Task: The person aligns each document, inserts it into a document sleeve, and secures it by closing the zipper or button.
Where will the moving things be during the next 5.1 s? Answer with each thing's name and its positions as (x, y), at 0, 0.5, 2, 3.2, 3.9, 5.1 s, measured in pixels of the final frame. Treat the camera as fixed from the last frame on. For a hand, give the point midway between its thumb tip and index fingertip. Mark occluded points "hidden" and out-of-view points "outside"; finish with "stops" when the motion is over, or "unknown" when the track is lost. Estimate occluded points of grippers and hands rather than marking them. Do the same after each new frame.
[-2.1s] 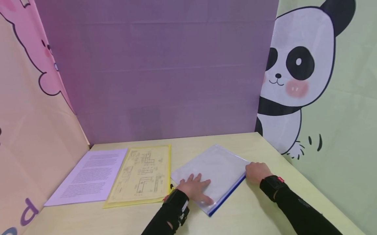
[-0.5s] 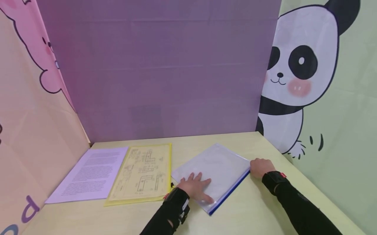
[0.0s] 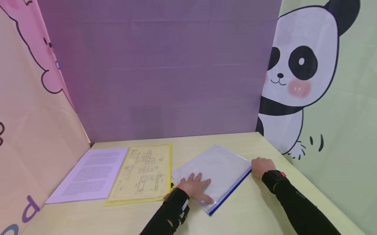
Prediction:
clear document sleeve with blue zipper: (213, 174) (213, 174) (213, 174) (208, 174) (205, 171) (201, 170)
right hand: (257, 168) (258, 167) (226, 178) (222, 184) (221, 178) (210, 184)

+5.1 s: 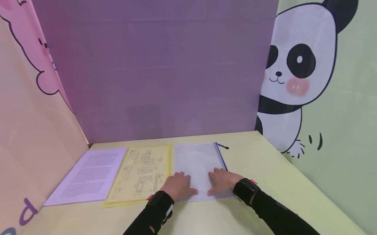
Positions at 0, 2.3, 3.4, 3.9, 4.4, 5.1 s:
white printed text document: (92, 174) (93, 171) hidden hidden (100, 150) (128, 134)
left hand: (194, 186) (75, 188) unknown

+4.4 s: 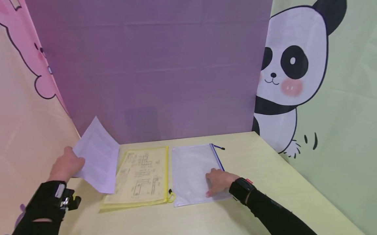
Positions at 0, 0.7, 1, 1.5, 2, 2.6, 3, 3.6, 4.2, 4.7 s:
clear document sleeve with blue zipper: (197, 172) (197, 172) (197, 172) (194, 172) (194, 184) (194, 184) (194, 184) (194, 184) (189, 173) (180, 172)
white printed text document: (98, 156) (125, 139) (144, 146) (170, 153) (179, 149) (182, 151) (186, 151) (196, 150) (212, 147) (218, 147)
yellow zipper sleeve containing a diagram: (140, 176) (140, 176) (140, 176) (140, 176) (140, 176) (140, 176) (140, 176) (140, 176) (139, 175) (125, 177)
left hand: (75, 156) (105, 146) (124, 156) (150, 163) (160, 161) (165, 161) (169, 162) (176, 174) (193, 186) (178, 189)
right hand: (207, 186) (207, 185) (207, 185) (202, 170) (197, 155) (198, 159) (200, 161) (214, 157) (230, 154) (235, 155)

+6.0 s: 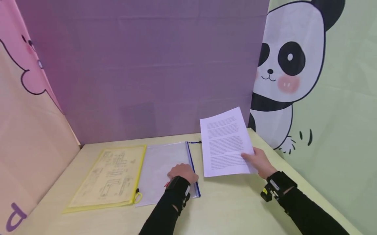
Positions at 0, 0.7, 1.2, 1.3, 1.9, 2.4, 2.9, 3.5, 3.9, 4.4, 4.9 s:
white printed text document: (226, 144) (225, 144) (224, 145) (224, 144) (221, 141) (215, 145) (211, 157) (213, 162) (209, 162) stops
right hand: (243, 152) (242, 153) (241, 152) (241, 152) (236, 150) (227, 152) (223, 163) (227, 167) (224, 168) (220, 168) (225, 169)

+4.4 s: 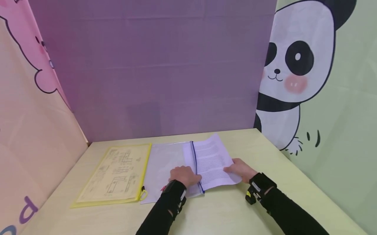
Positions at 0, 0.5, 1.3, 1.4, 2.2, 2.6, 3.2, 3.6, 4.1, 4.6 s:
white printed text document: (209, 163) (211, 164) (204, 165) (202, 165) (200, 165) (198, 164) (192, 165) (192, 166) (192, 165) (188, 165)
right hand: (225, 168) (230, 169) (223, 170) (221, 170) (223, 172) (219, 173) (215, 174) (214, 174) (215, 173) (212, 173)

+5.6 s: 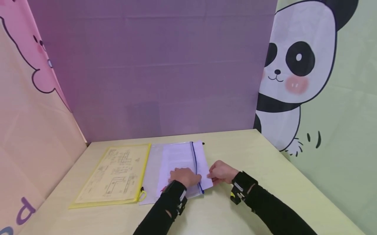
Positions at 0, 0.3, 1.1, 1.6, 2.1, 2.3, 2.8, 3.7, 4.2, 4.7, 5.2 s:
clear document sleeve with blue zipper: (171, 170) (171, 170) (170, 170) (170, 169) (171, 169) (171, 169) (171, 169) (176, 170) (184, 173) (188, 172) (189, 171)
white printed text document: (184, 167) (185, 167) (177, 168) (177, 167) (172, 168) (171, 168) (171, 168) (176, 169) (183, 171) (188, 171) (188, 170)
left hand: (194, 177) (194, 177) (194, 176) (194, 176) (195, 175) (194, 174) (194, 175) (197, 181) (198, 187) stops
right hand: (209, 176) (210, 177) (202, 178) (203, 176) (199, 175) (198, 175) (198, 177) (214, 170) (228, 163) (233, 163) (236, 163)

